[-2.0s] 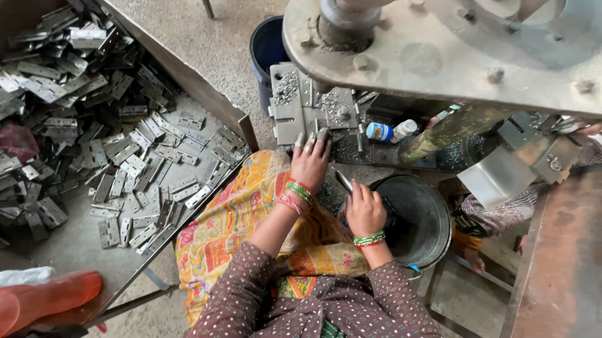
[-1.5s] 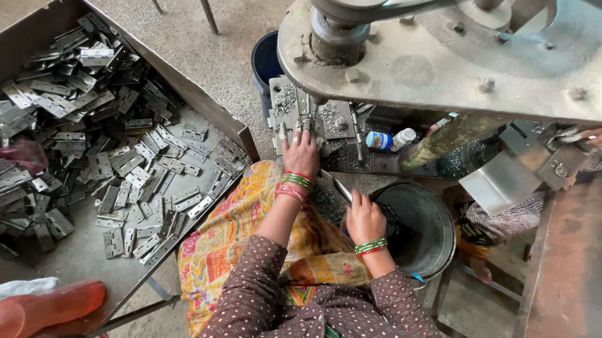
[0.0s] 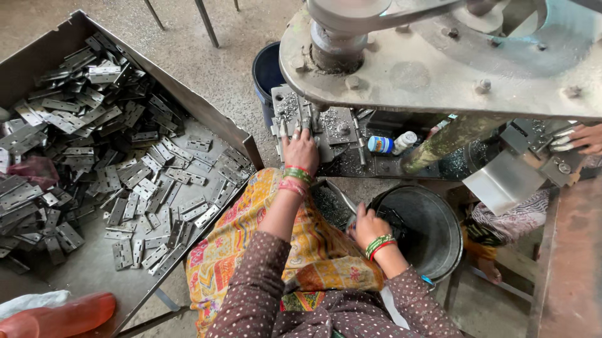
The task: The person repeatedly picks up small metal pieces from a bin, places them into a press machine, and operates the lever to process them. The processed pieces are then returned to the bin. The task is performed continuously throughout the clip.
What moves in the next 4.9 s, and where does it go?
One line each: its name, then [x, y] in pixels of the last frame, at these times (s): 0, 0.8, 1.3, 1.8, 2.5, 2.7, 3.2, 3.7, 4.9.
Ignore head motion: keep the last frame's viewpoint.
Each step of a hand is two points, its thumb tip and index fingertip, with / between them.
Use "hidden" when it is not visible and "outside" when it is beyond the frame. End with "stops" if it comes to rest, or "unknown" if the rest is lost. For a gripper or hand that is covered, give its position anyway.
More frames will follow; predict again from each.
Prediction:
small steel hinge: [307, 119] [316, 140] [310, 138] [308, 146] [309, 134] [308, 132] [307, 131] [306, 121] hidden
left hand: [311, 143]/[310, 143] [317, 160]/[314, 158] [312, 150]/[309, 142] [312, 162]/[308, 148] [314, 150]/[311, 146] [315, 148]/[312, 144] [316, 145]/[313, 145] [315, 139]/[312, 136] [237, 203]/[228, 194]
right hand: [349, 231]/[364, 205] [350, 214]/[360, 201] [350, 213]/[360, 203] [351, 213]/[360, 202] [346, 234]/[359, 212] [348, 228]/[361, 206] [342, 234]/[355, 210] [349, 224]/[356, 205] [353, 215]/[362, 196]

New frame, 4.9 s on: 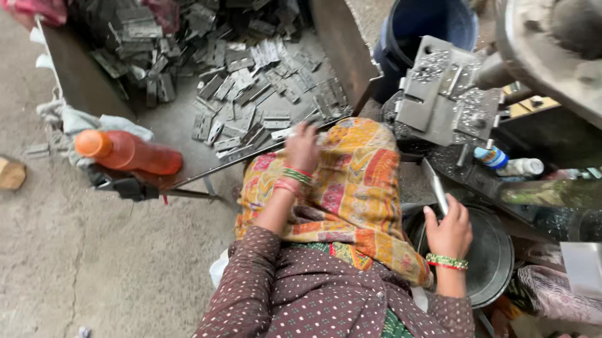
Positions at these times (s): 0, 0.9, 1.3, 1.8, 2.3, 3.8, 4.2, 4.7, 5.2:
silver press lever handle: [438, 192] [441, 205] [441, 205] [441, 203] [442, 200] [411, 197] [422, 189] [416, 195] [429, 190]
small steel hinge: hidden [332, 149] [402, 195] [423, 187] [435, 132] [436, 88] [437, 84] [442, 79] [439, 138]
left hand: [322, 137]/[319, 124] [332, 148]/[330, 132] [398, 195]/[406, 176] [399, 202]/[430, 187] [431, 148]/[443, 139] [430, 113]/[428, 110] [429, 112]/[424, 113] [431, 106]/[429, 105] [425, 149]/[429, 142]
right hand: [426, 210]/[449, 197] [394, 205]/[410, 186] [416, 208]/[413, 196] [435, 200]/[430, 198] [452, 210]/[467, 199] [398, 217]/[422, 204] [411, 212]/[432, 204] [409, 217]/[424, 207] [426, 203]/[438, 201]

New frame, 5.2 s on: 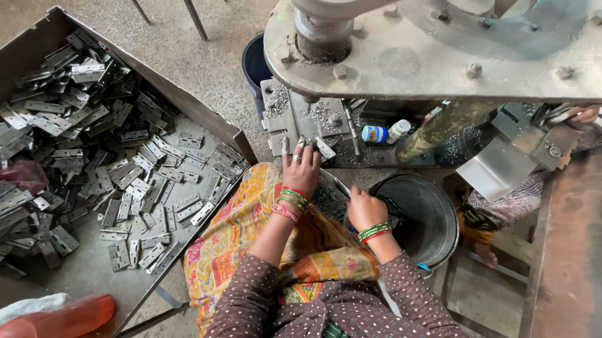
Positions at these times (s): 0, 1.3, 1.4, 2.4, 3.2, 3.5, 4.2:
small steel hinge: [319, 147] [297, 137] [297, 137] [300, 123] [300, 122] [297, 114] [296, 111]
left hand: [315, 161]/[314, 155] [286, 147]/[282, 139] [287, 147]/[282, 143] [306, 140]/[304, 136] [307, 139]/[304, 136] [304, 131]/[303, 128] [304, 129]/[302, 126]
right hand: [348, 201]/[356, 193] [345, 200]/[355, 196] [345, 200]/[356, 196] [349, 210]/[354, 196] [344, 216]/[349, 199] stops

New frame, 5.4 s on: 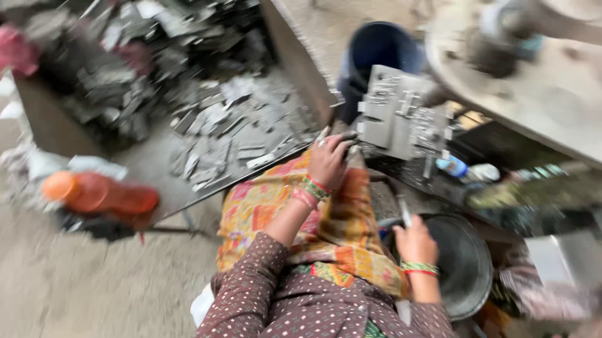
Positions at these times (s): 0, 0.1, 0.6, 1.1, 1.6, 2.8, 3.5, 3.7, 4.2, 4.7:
silver press lever handle: [405, 211] [413, 201] [416, 197] [416, 197] [413, 197] [409, 201] [417, 214] [417, 214] [418, 210] [419, 206]
small steel hinge: hidden hidden hidden hidden [200, 127] [263, 150] [359, 221] [361, 221] [396, 202] [399, 148]
left hand: [342, 155]/[347, 142] [299, 160]/[301, 148] [226, 119]/[213, 106] [223, 104]/[221, 104] [213, 132]/[204, 120] [258, 152]/[259, 142] [344, 221]/[350, 209] [344, 223]/[351, 213] [374, 232]/[397, 221] [396, 163]/[406, 148]
right hand: [396, 228]/[413, 218] [412, 212]/[423, 204] [419, 202]/[426, 204] [420, 201]/[426, 205] [416, 202]/[424, 204] [407, 206]/[420, 195] [382, 227]/[375, 219] [385, 223]/[377, 217] [416, 207]/[408, 208] [420, 220]/[423, 208]

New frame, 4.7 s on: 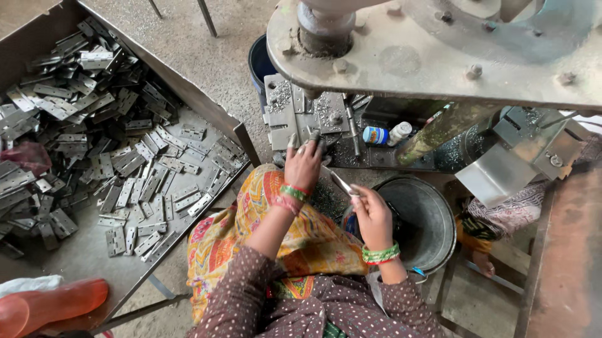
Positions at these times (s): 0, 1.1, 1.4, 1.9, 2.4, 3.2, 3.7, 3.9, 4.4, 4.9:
silver press lever handle: [345, 187] [337, 197] [339, 190] [338, 197] [337, 198] [336, 192] [338, 184] stops
small steel hinge: [313, 141] [301, 120] [300, 119] [300, 120] [297, 112] [296, 105] [321, 154] [305, 146] [300, 131] [302, 131]
left hand: [316, 156]/[320, 138] [308, 135]/[305, 133] [308, 138]/[304, 136] [308, 135]/[305, 132] [307, 132]/[305, 132] [301, 124]/[301, 126] [314, 163]/[315, 157] [302, 152]/[303, 140] [294, 142]/[289, 124] [311, 148]/[305, 137]
right hand: [354, 198]/[354, 187] [341, 221]/[347, 196] [342, 212]/[352, 188] [338, 225]/[349, 194] [333, 226]/[346, 195] [339, 219]/[350, 191] [344, 197]/[349, 192] stops

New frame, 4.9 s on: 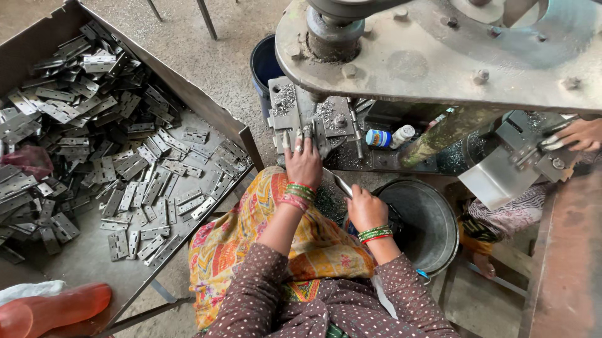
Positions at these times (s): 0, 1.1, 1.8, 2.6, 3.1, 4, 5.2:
silver press lever handle: [344, 187] [343, 195] [341, 202] [356, 181] stops
small steel hinge: [308, 134] [303, 113] [302, 111] hidden hidden hidden hidden
small steel hinge: hidden hidden hidden hidden [154, 192] [158, 209] [160, 211]
left hand: [316, 151]/[311, 140] [310, 130]/[307, 127] [308, 126]/[307, 127] [180, 196]/[168, 181] [155, 194]/[153, 188] [178, 214]/[160, 207] [166, 215]/[149, 211]
right hand: [346, 198]/[355, 194] [345, 221]/[358, 199] [340, 226]/[350, 204] [360, 190]/[366, 180] [364, 191]/[372, 185] stops

